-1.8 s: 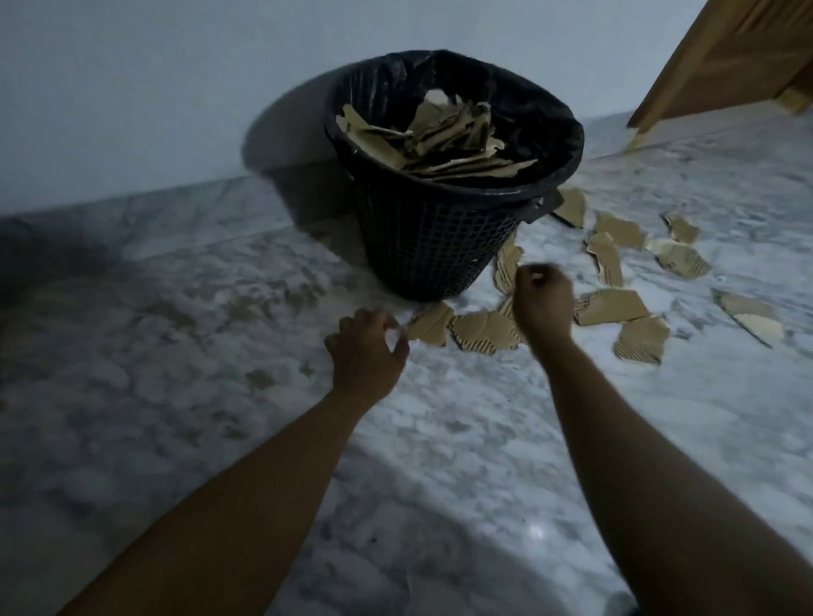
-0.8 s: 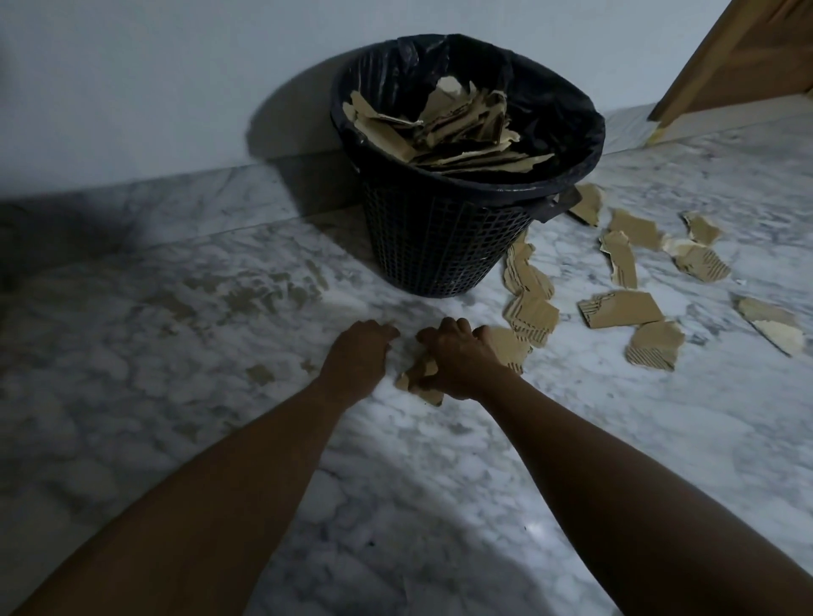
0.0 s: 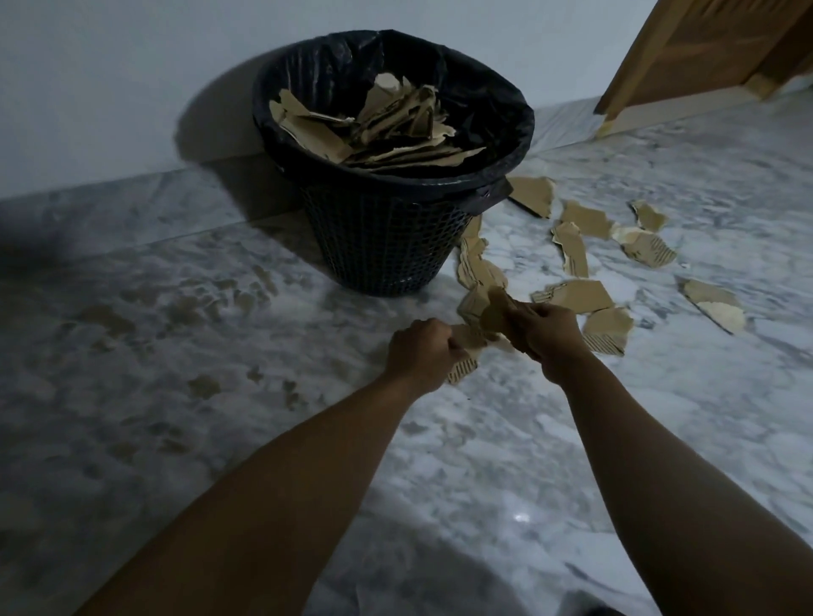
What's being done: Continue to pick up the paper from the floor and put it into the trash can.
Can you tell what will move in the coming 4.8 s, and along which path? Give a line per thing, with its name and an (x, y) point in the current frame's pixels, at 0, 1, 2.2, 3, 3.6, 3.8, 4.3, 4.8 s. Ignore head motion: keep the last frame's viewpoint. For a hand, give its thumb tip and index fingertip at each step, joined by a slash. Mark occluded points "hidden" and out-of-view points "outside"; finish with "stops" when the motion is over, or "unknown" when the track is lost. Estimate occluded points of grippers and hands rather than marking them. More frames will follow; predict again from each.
bunch of torn cardboard scraps: (462, 356) (478, 375) (575, 267) (540, 266) (545, 229) (555, 233) (562, 274) (552, 294)
bunch of torn cardboard strips: (486, 309) (485, 336) (603, 275) (633, 232) (571, 212) (578, 207) (621, 264) (569, 237)
left hand: (467, 347)/(451, 351) (467, 368)/(448, 338) (508, 296)/(476, 260) (500, 278)/(497, 245) (511, 240)/(476, 212) (518, 251)/(484, 238) (537, 323)/(504, 284) (530, 328)/(482, 285)
right hand: (508, 307)/(506, 321) (464, 337)/(471, 331) (570, 297)/(586, 289) (589, 268)/(586, 289) (545, 251)/(560, 246) (554, 254)/(556, 250) (580, 296)/(599, 302) (536, 280)/(545, 285)

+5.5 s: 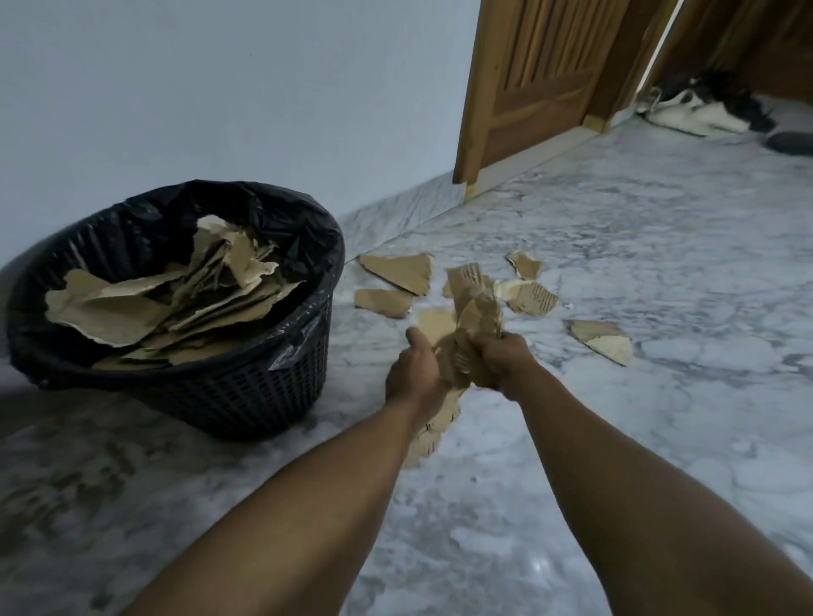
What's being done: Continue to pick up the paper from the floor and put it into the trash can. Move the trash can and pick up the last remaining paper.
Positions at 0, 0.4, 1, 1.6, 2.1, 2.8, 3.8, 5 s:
black mesh trash can with liner: (188, 309) (188, 309) (188, 309) (188, 309) (188, 309) (253, 310) (760, 161) (695, 213)
bunch of torn cardboard scraps: (436, 381) (203, 49) (24, 264) (44, 292) (44, 292) (44, 292) hidden hidden
bunch of torn cardboard strips: (474, 318) outside outside (27, 211) (27, 211) (27, 211) hidden hidden
two-tone cardboard scrap: (602, 340) (602, 340) (602, 340) (602, 340) (602, 340) (602, 340) (602, 340) (586, 332)
left hand: (456, 349)/(422, 341) (314, 116)/(251, 59) (201, 257)/(148, 244) (200, 274)/(176, 281) (194, 245)/(177, 272) (146, 257)/(118, 250) (655, 195)/(652, 178) (534, 310)/(526, 279)
right hand: (466, 335)/(470, 345) (348, 48)/(368, 60) (239, 253)/(225, 237) (285, 241)/(291, 233) (283, 233)/(307, 238) (370, 259)/(362, 269) outside (587, 356)/(592, 322)

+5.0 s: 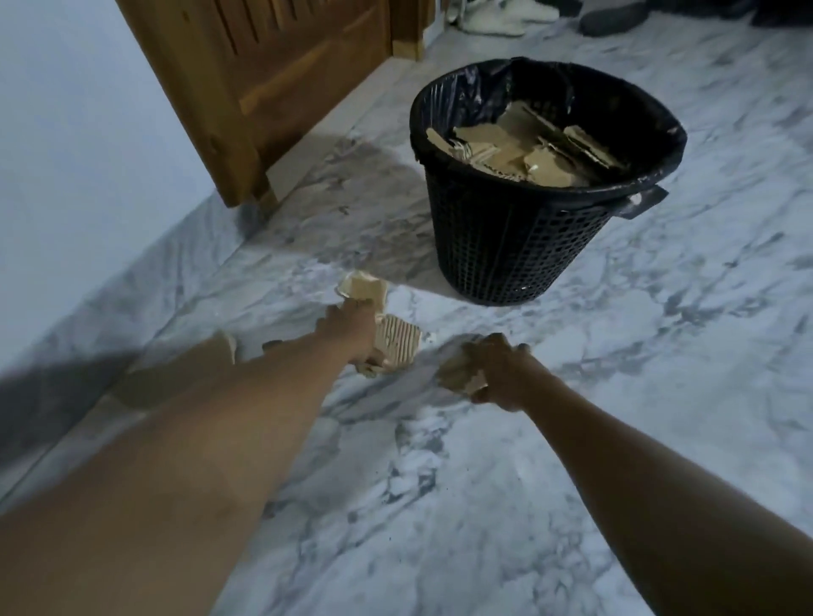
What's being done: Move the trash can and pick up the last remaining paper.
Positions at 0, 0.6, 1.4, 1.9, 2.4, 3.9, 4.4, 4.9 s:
rounded ribbed cardboard scraps: (394, 342) (406, 345) (361, 296) (184, 384) (191, 461) (288, 265) (399, 205) (522, 137)
two-tone cardboard scrap: (461, 371) (479, 411) (413, 370) (341, 325) (267, 390) (348, 245) (470, 194) (592, 143)
triangular cardboard scrap: (178, 372) (178, 372) (178, 372) (178, 372) (178, 372) (349, 253) (465, 200) (591, 144)
left hand: (389, 368)/(369, 319) (392, 363)/(387, 316) (361, 317)/(342, 282) (183, 390)/(163, 360) (173, 462)/(179, 427) (292, 262)/(294, 262) unknown
right hand: (472, 399)/(465, 344) (486, 406)/(486, 394) (413, 367)/(421, 354) (354, 330)/(359, 331) (278, 382)/(293, 351) (365, 241)/(380, 230) unknown

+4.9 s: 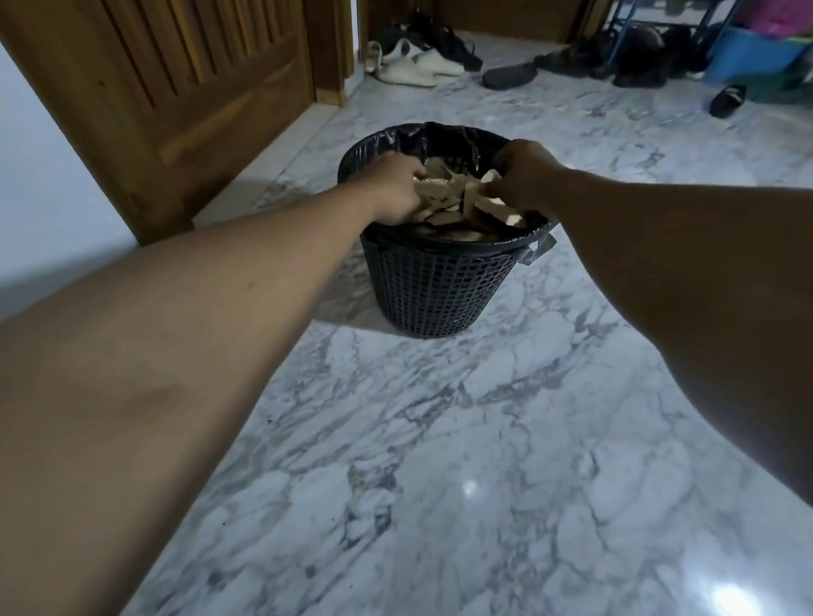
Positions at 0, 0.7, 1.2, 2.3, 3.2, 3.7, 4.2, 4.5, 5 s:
rounded ribbed cardboard scraps: (438, 193) (422, 199) (422, 199) (422, 199) (422, 199) (422, 199) (422, 199) hidden hidden
two-tone cardboard scrap: (493, 203) (482, 216) (482, 216) (482, 216) (482, 216) (482, 216) (482, 216) hidden hidden
left hand: (426, 200)/(421, 183) (314, 220)/(291, 203) (322, 373)/(322, 341) (234, 377)/(228, 389) (95, 413)/(90, 419) (141, 391)/(119, 397) (398, 104)/(402, 112) (431, 163)/(440, 176) (380, 197)/(331, 155)
right hand: (480, 191)/(496, 176) (406, 123)/(393, 127) (356, 376)/(350, 361) (333, 380)/(332, 366) (145, 394)/(149, 386) (216, 383)/(220, 383) (463, 123)/(454, 113) (502, 181)/(486, 180) (506, 221)/(508, 225)

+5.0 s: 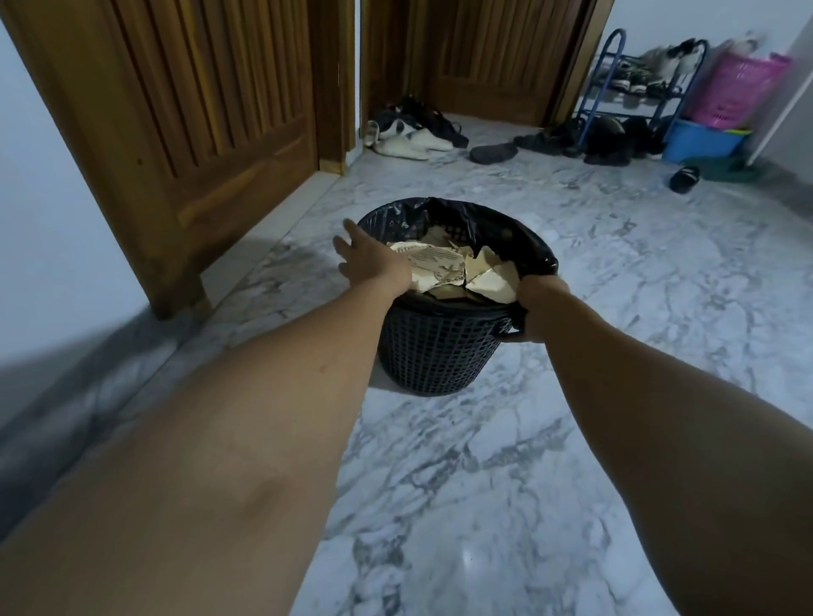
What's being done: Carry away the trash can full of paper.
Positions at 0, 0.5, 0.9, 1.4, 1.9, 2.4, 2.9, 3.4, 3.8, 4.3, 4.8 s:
black mesh trash can with liner: (451, 295) (452, 260) (516, 295) outside outside outside outside outside outside outside outside
left hand: (392, 265)/(347, 227) (383, 242)/(370, 239) (432, 246)/(423, 237) outside unknown
right hand: (509, 289)/(509, 292) (510, 285)/(498, 283) (602, 328)/(591, 315) unknown

